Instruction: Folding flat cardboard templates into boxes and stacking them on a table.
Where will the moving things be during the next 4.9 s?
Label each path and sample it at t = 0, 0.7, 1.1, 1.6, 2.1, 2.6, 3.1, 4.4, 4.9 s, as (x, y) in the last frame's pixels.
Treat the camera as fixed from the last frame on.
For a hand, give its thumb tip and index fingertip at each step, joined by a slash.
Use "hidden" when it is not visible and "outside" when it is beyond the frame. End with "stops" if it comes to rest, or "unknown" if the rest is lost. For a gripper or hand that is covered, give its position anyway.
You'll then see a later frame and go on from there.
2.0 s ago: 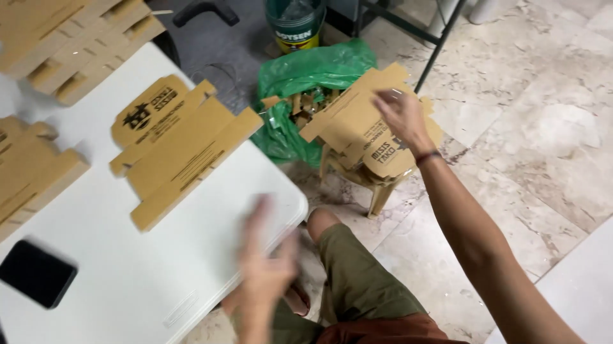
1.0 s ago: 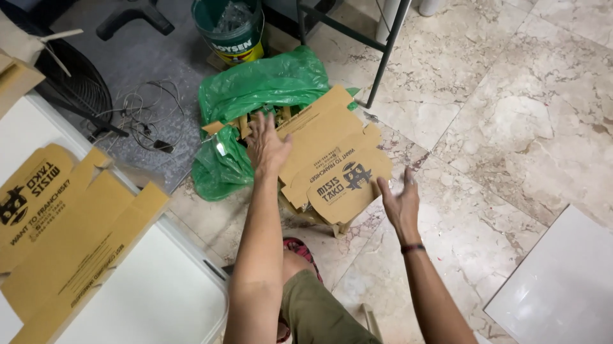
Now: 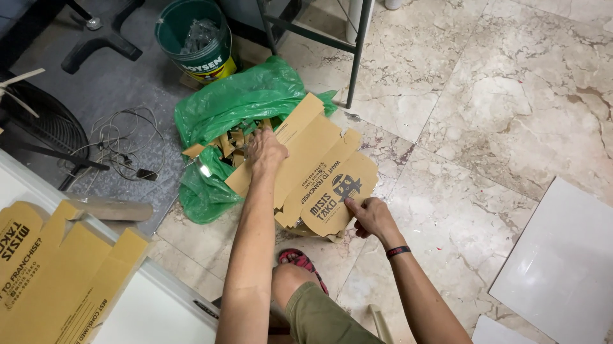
bundle of flat brown cardboard box templates: (311, 169) (360, 242) outside outside outside outside outside outside outside
left hand: (287, 153)/(268, 131) (329, 244)/(301, 239) outside outside outside outside outside outside outside
right hand: (346, 200)/(356, 221) (408, 253)/(391, 240) outside outside outside outside outside outside outside

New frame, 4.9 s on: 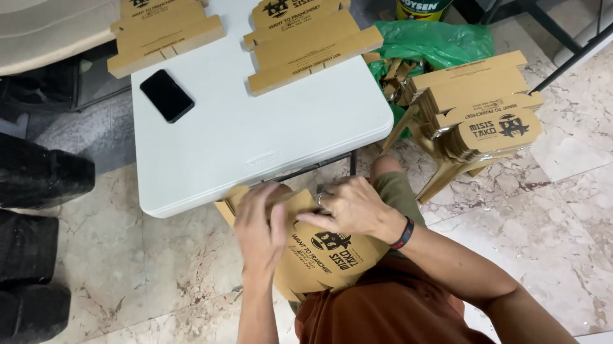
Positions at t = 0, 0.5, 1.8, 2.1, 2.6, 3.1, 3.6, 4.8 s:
left hand: (276, 201)/(277, 193) (256, 208)/(267, 225) (222, 239)/(242, 257) (220, 235)/(242, 252) (221, 237)/(242, 256) (219, 233)/(242, 252) stops
right hand: (301, 219)/(336, 217) (296, 241)/(320, 221) (347, 226)/(329, 216) (353, 246)/(333, 224) (345, 228)/(327, 208) (348, 245)/(327, 222) (341, 227)/(321, 219) (343, 248)/(323, 225)

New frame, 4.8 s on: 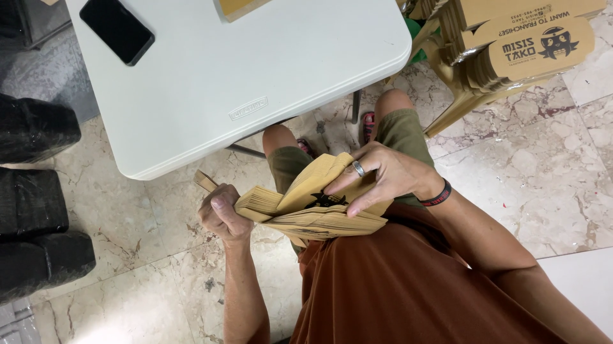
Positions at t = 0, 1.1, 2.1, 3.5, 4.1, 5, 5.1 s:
bundle of flat brown cardboard box templates: (306, 203) (305, 200) (297, 192) (296, 176) outside outside outside
left hand: (215, 198)/(240, 213) (217, 197)/(240, 214) (243, 170)/(246, 174) (244, 197)/(238, 178) (249, 70)/(235, 50) outside outside
right hand: (350, 217)/(328, 192) (343, 220)/(319, 188) (337, 204)/(341, 181) (538, 45)/(532, 64) (376, 19)/outside outside outside

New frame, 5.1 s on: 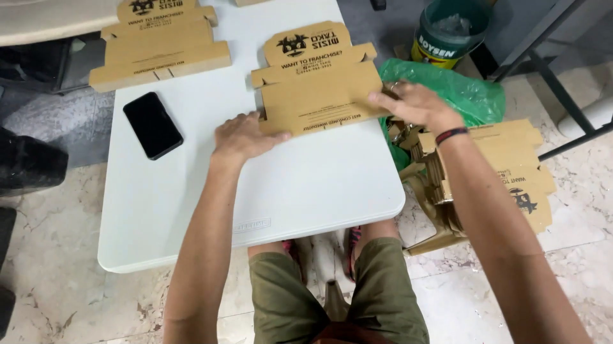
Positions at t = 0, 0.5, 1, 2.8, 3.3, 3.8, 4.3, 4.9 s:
bundle of flat brown cardboard box templates: (316, 84) (316, 89) (313, 89) (312, 99) stops
bundle of flat brown cardboard box templates: (503, 172) (503, 172) (503, 172) (503, 172) (502, 181) (497, 184) (494, 191) (494, 183)
left hand: (287, 140)/(260, 121) (261, 147)/(254, 121) (260, 157)/(243, 114) (425, 283)/(423, 260) (463, 206)/(434, 189) (467, 215)/(436, 193) (472, 223)/(437, 195) (467, 221)/(435, 190)
right hand: (359, 108)/(385, 94) (390, 127)/(388, 108) (391, 128)/(391, 91) (517, 255)/(516, 251) (538, 191)/(538, 196) (517, 193)/(530, 200) (519, 196)/(536, 206) (524, 187)/(539, 186)

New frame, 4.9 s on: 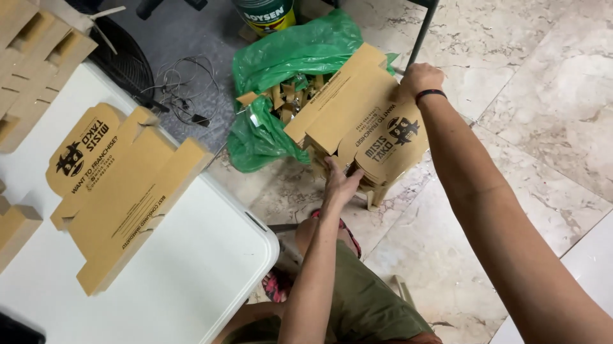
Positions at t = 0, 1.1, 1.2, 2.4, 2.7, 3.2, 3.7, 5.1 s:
bundle of flat brown cardboard box templates: (362, 117) (359, 119) (358, 119) (362, 118) (376, 108) (294, 236) outside (66, 297)
left hand: (362, 169)/(324, 157) (350, 166)/(317, 158) (352, 168)/(319, 159) (335, 153)/(316, 159) (332, 187)/(304, 176) (274, 279)/(258, 252) outside (119, 337)/(93, 312)
right hand: (398, 90)/(412, 78) (400, 90)/(408, 87) (396, 88)/(402, 87) (386, 93)/(392, 91) (399, 103)/(406, 98) (397, 185)/(395, 164) outside outside

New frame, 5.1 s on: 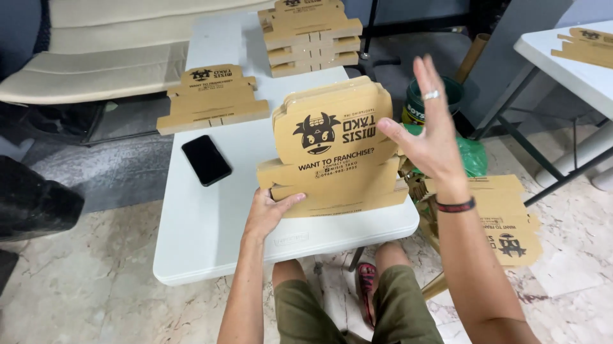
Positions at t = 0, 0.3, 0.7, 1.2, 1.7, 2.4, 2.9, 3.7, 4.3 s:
bundle of flat brown cardboard box templates: (333, 153) (331, 153) (333, 156) (344, 172) (350, 179) (349, 316) outside outside outside
left hand: (304, 202)/(293, 180) (309, 196)/(287, 179) (310, 193)/(298, 178) (312, 200)/(298, 185) (306, 202)/(284, 184) (312, 325)/(304, 318) (269, 338)/(263, 319) (333, 310)/(322, 300) (329, 296)/(328, 321)
right hand: (372, 122)/(405, 64) (373, 120)/(382, 100) (456, 46)/(403, 62) (304, 160)/(299, 109) (332, 179)/(355, 151) (400, 288)/(427, 299) (338, 269)/(341, 288) (351, 337)/(386, 340) outside/(387, 335)

